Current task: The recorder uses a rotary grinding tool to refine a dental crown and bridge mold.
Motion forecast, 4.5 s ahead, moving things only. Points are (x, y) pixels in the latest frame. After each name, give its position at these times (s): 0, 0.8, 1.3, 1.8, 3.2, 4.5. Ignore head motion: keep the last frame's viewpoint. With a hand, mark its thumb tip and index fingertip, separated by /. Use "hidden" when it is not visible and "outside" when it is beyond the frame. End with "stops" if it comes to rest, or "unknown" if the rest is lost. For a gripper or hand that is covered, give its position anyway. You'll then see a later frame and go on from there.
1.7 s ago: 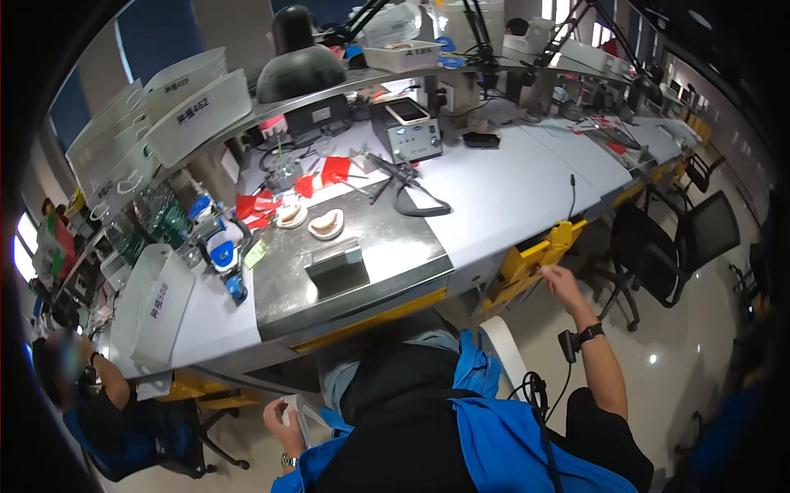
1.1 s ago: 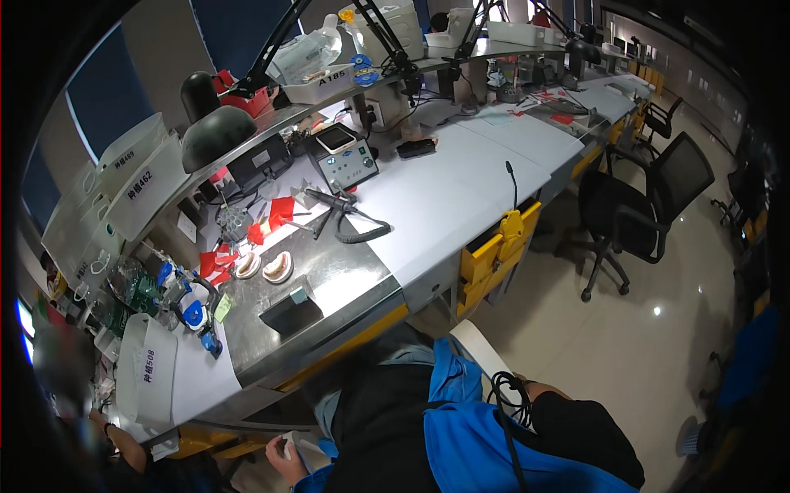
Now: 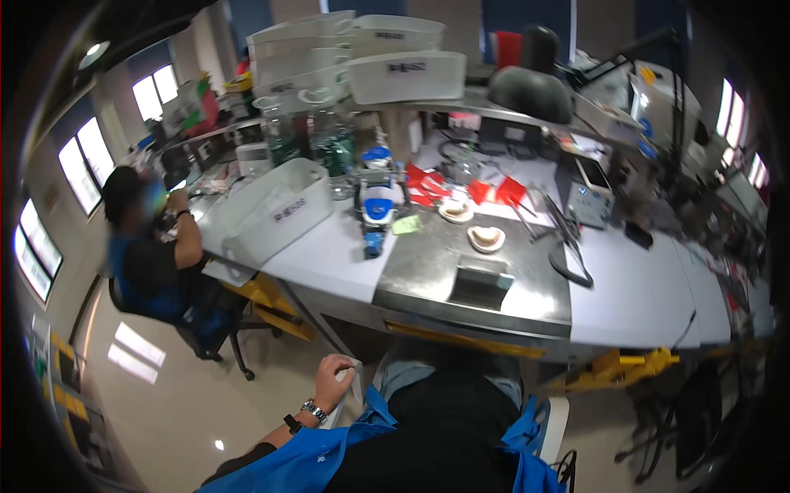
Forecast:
left hand: (349, 369)/(347, 365) (357, 368)/(356, 366) (359, 369)/(357, 367) (353, 370)/(352, 368) (352, 352)/(351, 348) (423, 250)/(427, 238)

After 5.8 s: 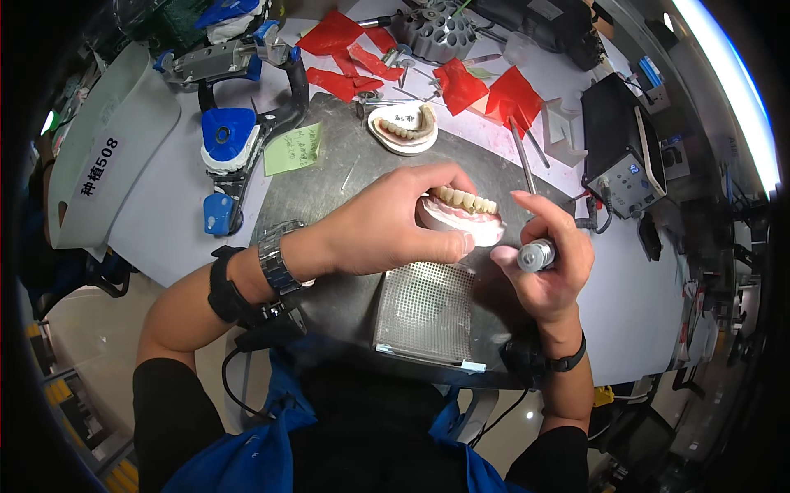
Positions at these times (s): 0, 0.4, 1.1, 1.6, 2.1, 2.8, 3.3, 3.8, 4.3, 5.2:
rotary grinding handpiece: (543, 253) (524, 271) (523, 276) (536, 267) (529, 281) (533, 280) (529, 280) (529, 213) (526, 202) (531, 237)
white dental model with teeth and pink gums: (462, 216) (465, 222) (479, 202) (476, 207) (476, 215) (477, 216) (476, 214) (440, 204) stops
small ivory dental crown: hidden hidden hidden hidden hidden hidden hidden hidden (440, 180) (482, 223)
left hand: (465, 251)/(469, 211) (465, 259)/(479, 218) (464, 188)/(474, 164) (469, 188)/(481, 205) (459, 253)/(478, 186) (454, 249)/(477, 187) (452, 243)/(476, 183) (446, 195)/(444, 164) (436, 180)/(429, 172) (464, 236)/(473, 207)
right hand: (487, 242)/(520, 194) (471, 258)/(500, 202) (467, 257)/(511, 211) (489, 237)/(519, 199) (484, 247)/(519, 203) (485, 247)/(523, 203) (487, 243)/(523, 204) (498, 217)/(520, 192) (510, 208)/(528, 187) (485, 234)/(513, 217)

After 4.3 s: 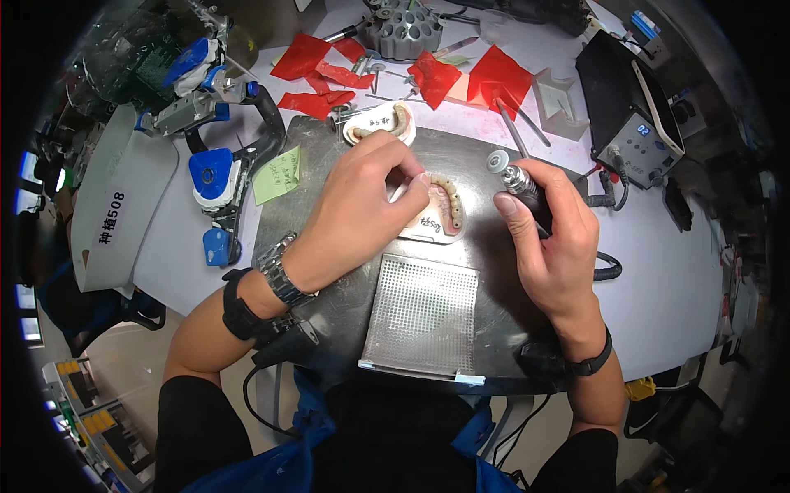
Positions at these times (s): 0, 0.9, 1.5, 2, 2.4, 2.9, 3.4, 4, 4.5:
rotary grinding handpiece: (523, 189) (528, 225) (515, 234) (513, 235) (514, 233) (510, 226) (511, 223) (511, 216) (508, 212)
small ivory dental crown: (426, 181) (465, 221) (458, 231) (458, 229) (459, 225) (458, 221) (459, 217) stops
left hand: (421, 182)/(412, 175) (446, 238)/(455, 205) (447, 256)/(443, 203) (446, 252)/(441, 202) (449, 253)/(444, 201) (448, 247)/(446, 194) (433, 231)/(432, 181) (430, 228)/(435, 184) (435, 217)/(441, 189)
right hand: (500, 199)/(517, 172) (477, 232)/(504, 208) (484, 241)/(499, 212) (474, 240)/(490, 216) (480, 237)/(495, 211) (476, 232)/(491, 207) (474, 228)/(489, 201) (471, 225)/(494, 192) (472, 224)/(488, 180)

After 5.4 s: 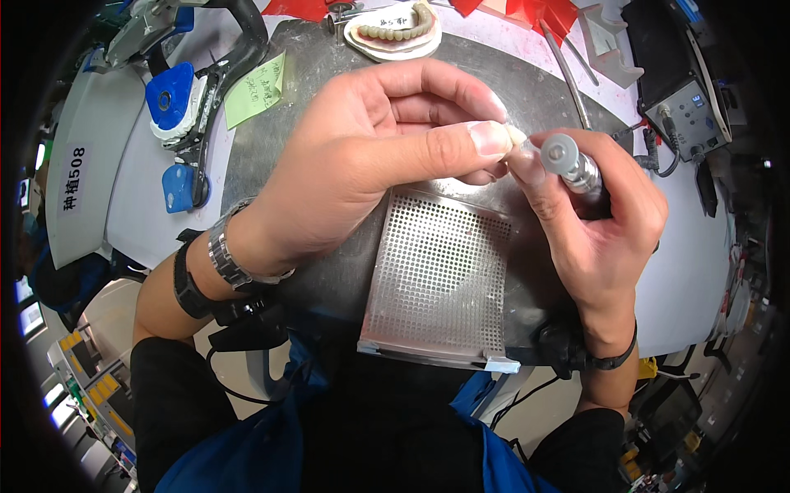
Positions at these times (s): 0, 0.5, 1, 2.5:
small ivory dental crown: (515, 136) (523, 152) stops
left hand: (475, 138)/(485, 108) (492, 163)/(511, 119) (484, 175)/(494, 124) (486, 167)/(497, 119)
right hand: (521, 161)/(545, 131) (527, 164)/(556, 136) (528, 178)/(546, 125) (524, 182)/(544, 122)

